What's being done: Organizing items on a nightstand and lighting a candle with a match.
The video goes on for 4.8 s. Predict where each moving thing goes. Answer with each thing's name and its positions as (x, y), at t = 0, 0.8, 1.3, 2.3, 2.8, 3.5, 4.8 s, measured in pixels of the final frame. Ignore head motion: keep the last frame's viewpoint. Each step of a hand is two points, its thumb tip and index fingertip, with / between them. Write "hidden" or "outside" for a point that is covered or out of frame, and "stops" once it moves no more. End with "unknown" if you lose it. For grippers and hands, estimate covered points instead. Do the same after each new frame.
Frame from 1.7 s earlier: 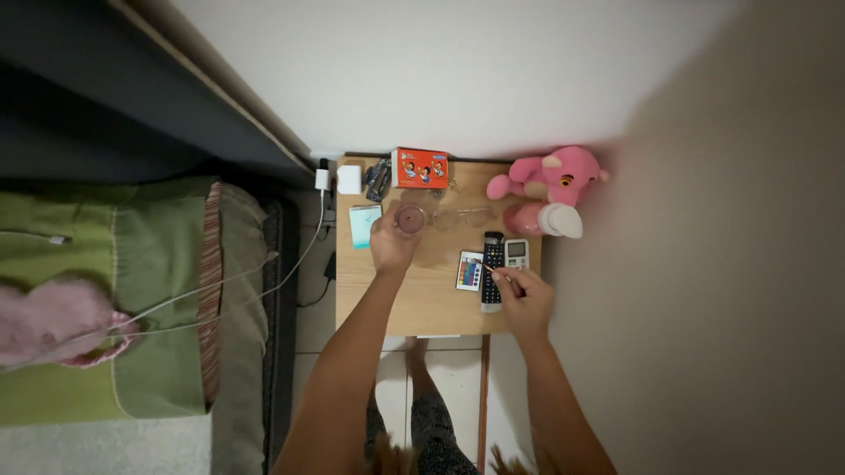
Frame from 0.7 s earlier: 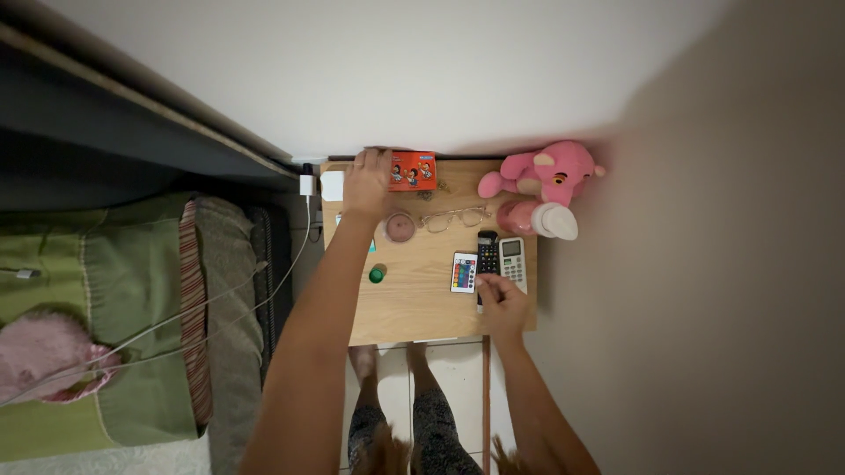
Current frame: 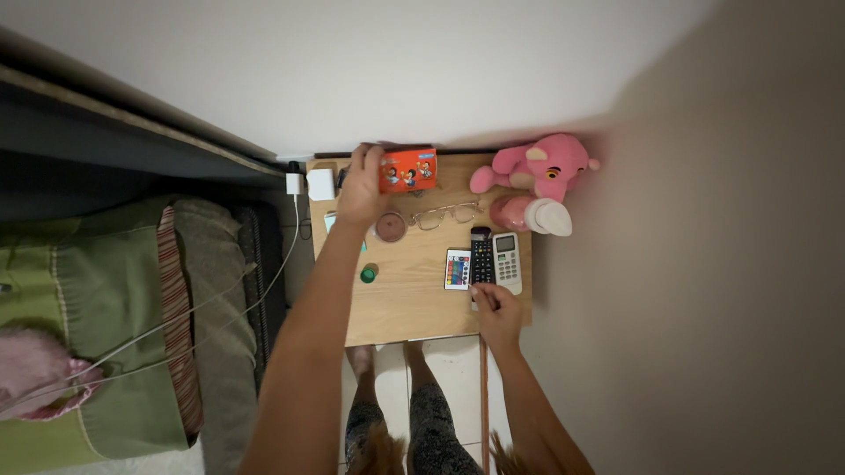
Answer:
large orange matchbox: (407, 170) (379, 172) (351, 284) (353, 447) outside outside outside
wooden match: (467, 285) (443, 271) (433, 260) hidden hidden hidden hidden
left hand: (388, 191)/(381, 153) (373, 201)/(338, 184) (369, 306)/(340, 289) (365, 417)/(338, 416) (325, 460)/(293, 438) (299, 459)/(236, 392) (356, 414)/(364, 369)
right hand: (473, 290)/(476, 287) (452, 275)/(455, 272) (433, 264)/(440, 263) (476, 355)/(474, 351) (423, 472)/outside (463, 472)/(453, 467) (494, 383)/(495, 386)

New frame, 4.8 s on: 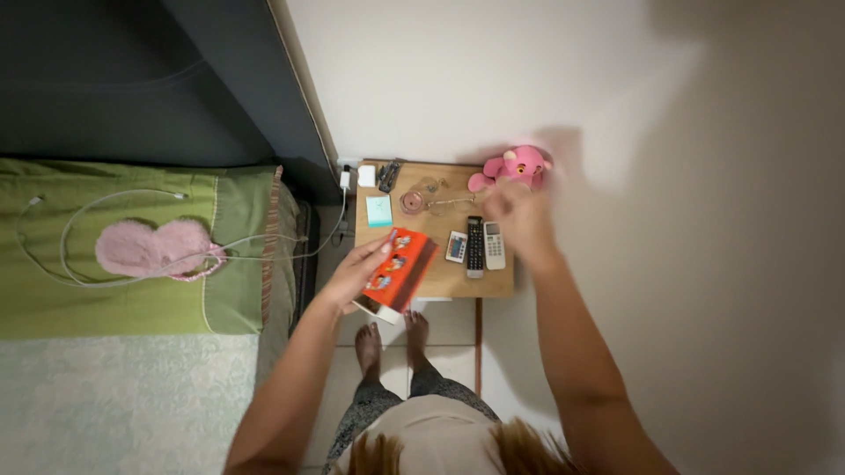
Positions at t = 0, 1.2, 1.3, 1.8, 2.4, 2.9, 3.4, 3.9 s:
large orange matchbox: (399, 270) (427, 245) (431, 242) (424, 242) (432, 249) (426, 267) (415, 267) (415, 267)
wooden match: hidden (466, 242) (459, 249) (484, 203) (493, 186) (487, 184) (474, 175) (471, 185)
left hand: (393, 249)/(396, 241) (416, 225)/(422, 230) (419, 221)/(425, 226) (414, 220)/(421, 226) (425, 227)/(429, 230) (428, 253)/(419, 241) (417, 222)/(396, 199) (419, 225)/(396, 197)
right hand: (468, 221)/(468, 223) (469, 244)/(472, 243) (462, 252)/(466, 251) (488, 208)/(491, 207) (482, 202)/(486, 206) (493, 191)/(494, 194) (481, 180)/(484, 180) (479, 189)/(482, 193)

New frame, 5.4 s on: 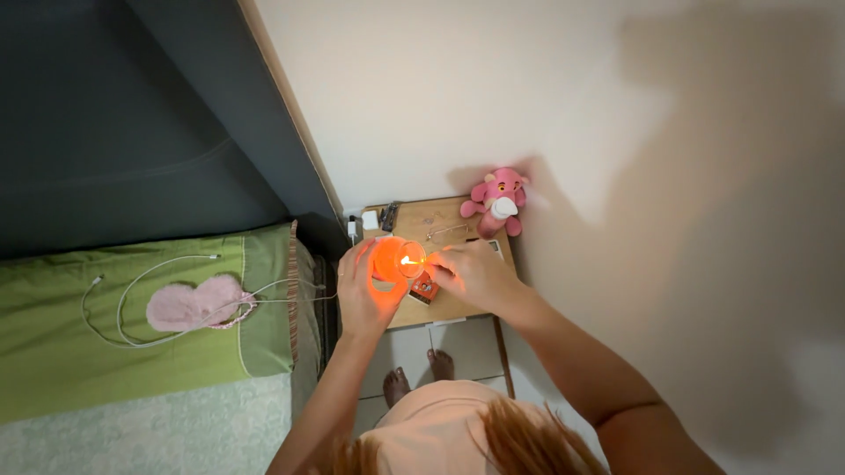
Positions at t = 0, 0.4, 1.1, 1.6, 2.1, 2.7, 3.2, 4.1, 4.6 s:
pink candle in glass jar: (396, 259) (408, 264) (408, 272) stops
wooden match: (415, 263) (412, 264) (413, 269) (413, 269) (413, 270) (414, 269) (432, 275) (425, 267) (418, 271)
right hand: (431, 267)/(446, 276) (423, 270)/(446, 280) (421, 273)/(443, 284) (422, 274)/(441, 284) (422, 274)/(437, 284) (424, 274)/(444, 286) (452, 282)/(466, 295) (446, 272)/(452, 278) (427, 273)/(449, 283)

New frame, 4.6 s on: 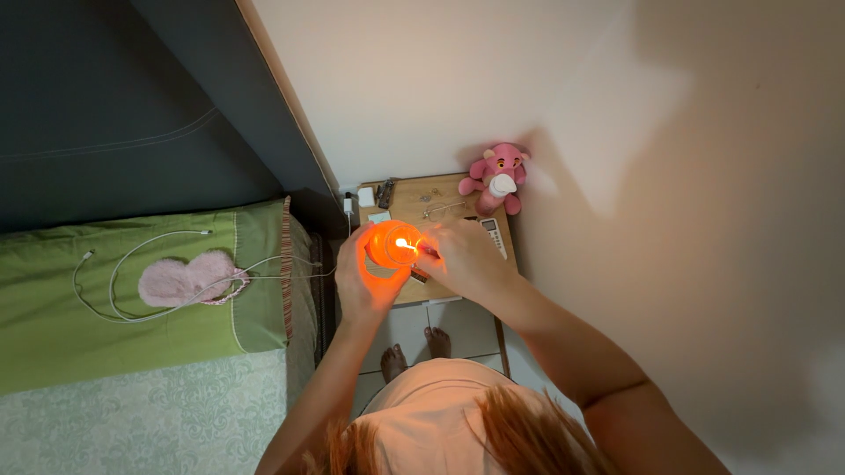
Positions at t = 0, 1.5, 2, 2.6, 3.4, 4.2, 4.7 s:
wooden match: (411, 247) (407, 246) (409, 247) (425, 240) (428, 250) hidden hidden
left hand: (413, 258)/(373, 231) (415, 263)/(380, 234) (415, 262)/(380, 234) (414, 260)/(375, 229) (425, 262)/(384, 228) (424, 261)/(379, 229) (431, 263)/(390, 234)
right hand: (420, 249)/(442, 260) (417, 254)/(437, 262) (416, 255)/(439, 263) (447, 240)/(453, 254) (432, 249)/(439, 256) (487, 238)/(493, 239) (500, 239)/(504, 238)

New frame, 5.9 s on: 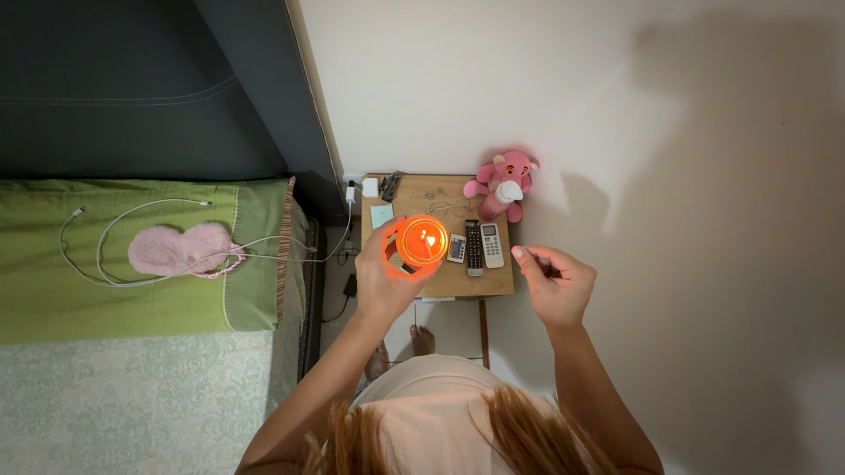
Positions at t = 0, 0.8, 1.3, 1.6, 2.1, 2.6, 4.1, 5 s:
pink candle in glass jar: (421, 241) (422, 241) (424, 230) (429, 218) (416, 188) stops
large orange matchbox: (407, 268) (407, 268) (407, 268) (407, 268) (407, 268) (407, 268) (471, 189) (446, 171)
left hand: (441, 262)/(402, 221) (441, 261)/(404, 223) (439, 245)/(415, 219) (440, 229)/(421, 211) (425, 231)/(396, 204) (405, 287)/(389, 275) (391, 311)/(382, 303) (353, 351)/(340, 348)
right hand: (518, 249)/(521, 255) (512, 250)/(516, 255) (422, 265)/(434, 209) (418, 238)/(433, 209) (409, 198)/(422, 181) (411, 202)/(422, 185) (454, 201)/(489, 181) (454, 169)/(452, 169)

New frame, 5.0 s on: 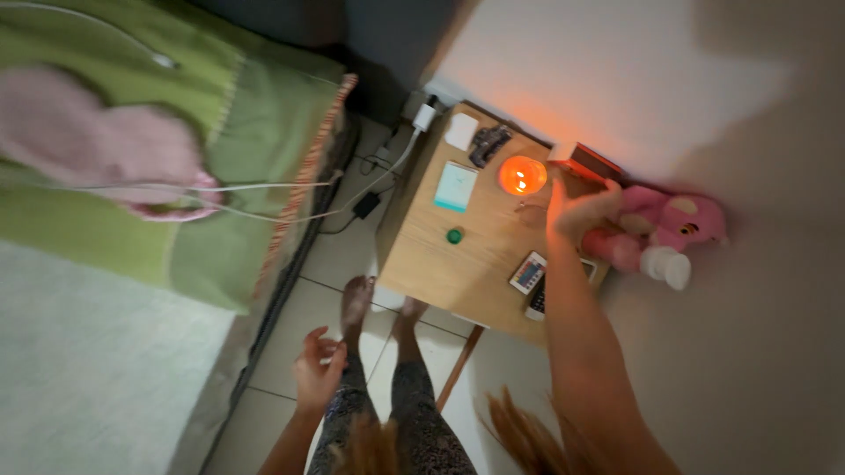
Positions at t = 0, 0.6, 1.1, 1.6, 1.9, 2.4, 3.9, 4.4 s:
fluffy pink sleep mask: (99, 139) (111, 137) outside (456, 317) (450, 295) (449, 275) (451, 287) (451, 287)
left hand: (341, 345)/(326, 328) (167, 155)/(157, 103) (133, 238)/(80, 204) (421, 298)/(409, 292) (411, 275)/(394, 281) (401, 260)/(396, 252) (285, 390)/(289, 372) (53, 280)/(62, 286)
right hand: (607, 178)/(602, 172) (391, 351)/(399, 347) (398, 360)/(424, 328) (478, 345)/(492, 325) (486, 301)/(486, 295) (484, 292)/(486, 284) (500, 382)/(498, 392) (304, 272)/(329, 261)

